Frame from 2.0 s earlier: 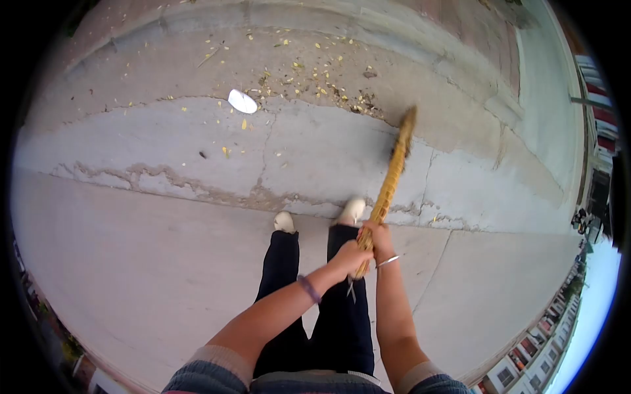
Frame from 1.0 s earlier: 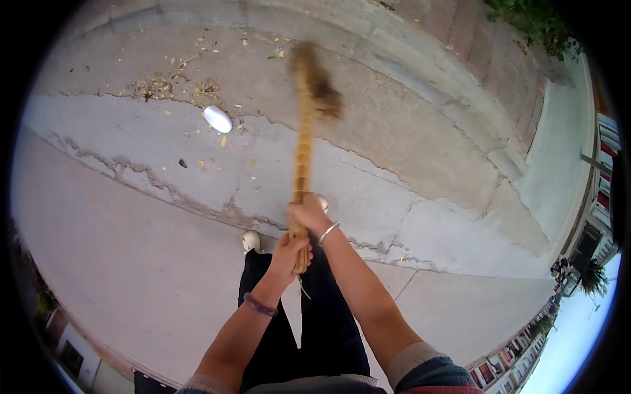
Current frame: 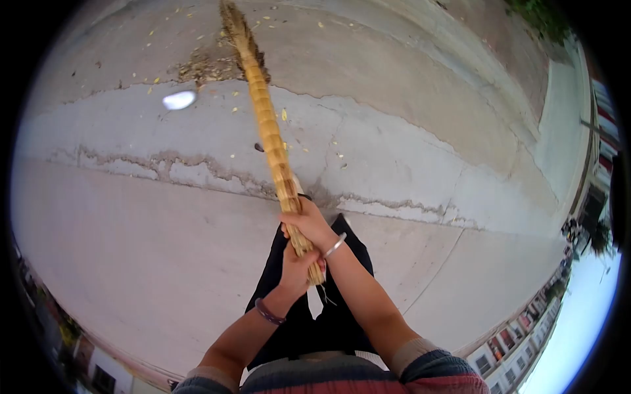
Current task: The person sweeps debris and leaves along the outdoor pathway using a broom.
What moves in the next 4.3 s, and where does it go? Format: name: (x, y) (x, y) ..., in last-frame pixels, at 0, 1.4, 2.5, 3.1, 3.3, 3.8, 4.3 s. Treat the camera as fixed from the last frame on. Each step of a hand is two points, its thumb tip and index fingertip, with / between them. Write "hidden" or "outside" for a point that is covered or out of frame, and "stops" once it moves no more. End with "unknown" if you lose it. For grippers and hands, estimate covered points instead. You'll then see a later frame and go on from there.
straw broom: (264, 113) (237, 229) (241, 22) outside outside hidden hidden
white piece of litter: (179, 100) (128, 120) stops
left hand: (317, 252)/(316, 244) (178, 278)/(181, 276) (218, 135)/(226, 136) outside outside outside unknown
right hand: (281, 216)/(285, 212) (187, 250)/(188, 253) (210, 105)/(217, 110) outside outside outside unknown

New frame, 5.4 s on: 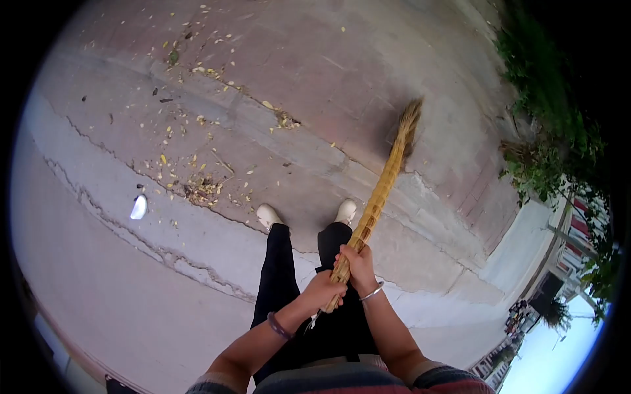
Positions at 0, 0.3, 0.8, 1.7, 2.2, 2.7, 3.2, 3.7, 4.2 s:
straw broom: (385, 184) (203, 187) (426, 204) (449, 169) (277, 2) outside (148, 7) outside hidden
left hand: (343, 293)/(340, 289) (275, 304)/(275, 298) (372, 270)/(370, 271) (417, 194)/(413, 197) (234, 72)/(238, 75) (222, 10)/(225, 12) (139, 100)/(142, 99) (91, 123)/(100, 119) outside
right hand: (338, 250)/(340, 251) (238, 272)/(245, 262) (379, 236)/(377, 239) (417, 174)/(414, 177) (235, 61)/(244, 62) (226, 2)/(235, 6) (131, 72)/(147, 63) (113, 66)/(120, 67) outside

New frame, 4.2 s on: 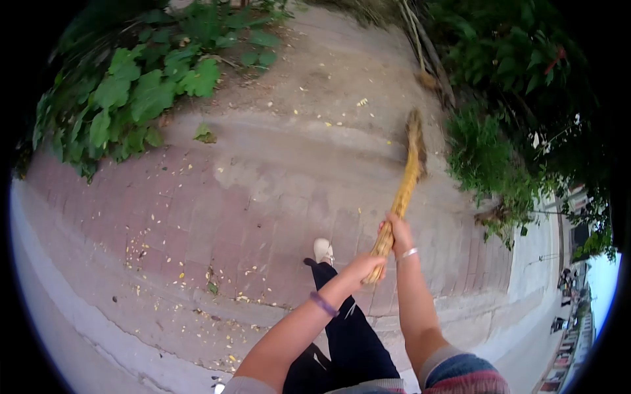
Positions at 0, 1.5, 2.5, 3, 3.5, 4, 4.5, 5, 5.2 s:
straw broom: (406, 187) (235, 262) (223, 251) (225, 316) (247, 345) (227, 360) (176, 364) (129, 319) (128, 239)
left hand: (383, 265)/(382, 267) (321, 349)/(322, 346) (272, 305)/(276, 304) (278, 375)/(279, 373) outside outside outside (175, 364)/(177, 362) (150, 312)/(152, 310)
right hand: (385, 216)/(383, 221) (273, 313)/(278, 313) (244, 282)/(250, 283) (250, 352)/(254, 352) (263, 384)/(266, 385) outside outside (150, 345)/(155, 347) (142, 282)/(145, 284)

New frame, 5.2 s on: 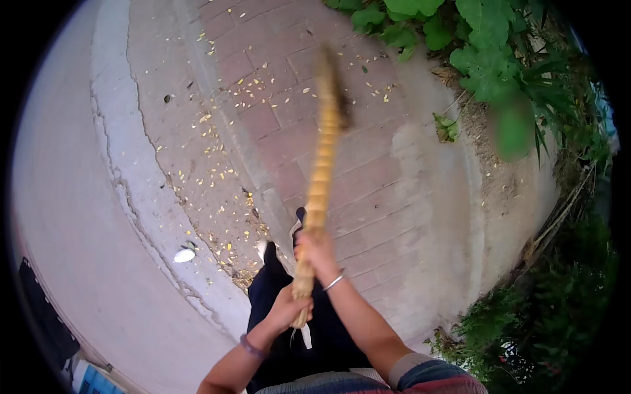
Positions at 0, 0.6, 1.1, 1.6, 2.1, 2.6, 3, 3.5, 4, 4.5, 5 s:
straw broom: (322, 167) (309, 98) (258, 71) (216, 107) (289, 75) outside outside outside outside (143, 51) (144, 71)
left hand: (311, 301)/(309, 294) (328, 238)/(324, 233) (287, 171)/(285, 171) (216, 209)/(219, 210) (224, 180)/(222, 186) (230, 22)/(231, 31) outside/(248, 1) outside (188, 22)/(192, 27) (146, 78)/(152, 83) (137, 110)/(143, 116)
right hand: (300, 234)/(302, 238) (303, 165)/(305, 171) (258, 113)/(260, 122) (206, 162)/(208, 168) (260, 125)/(260, 131) (222, 9)/(224, 15) outside outside (192, 13)/(195, 17) (143, 72)/(147, 77) (142, 99)/(145, 103)

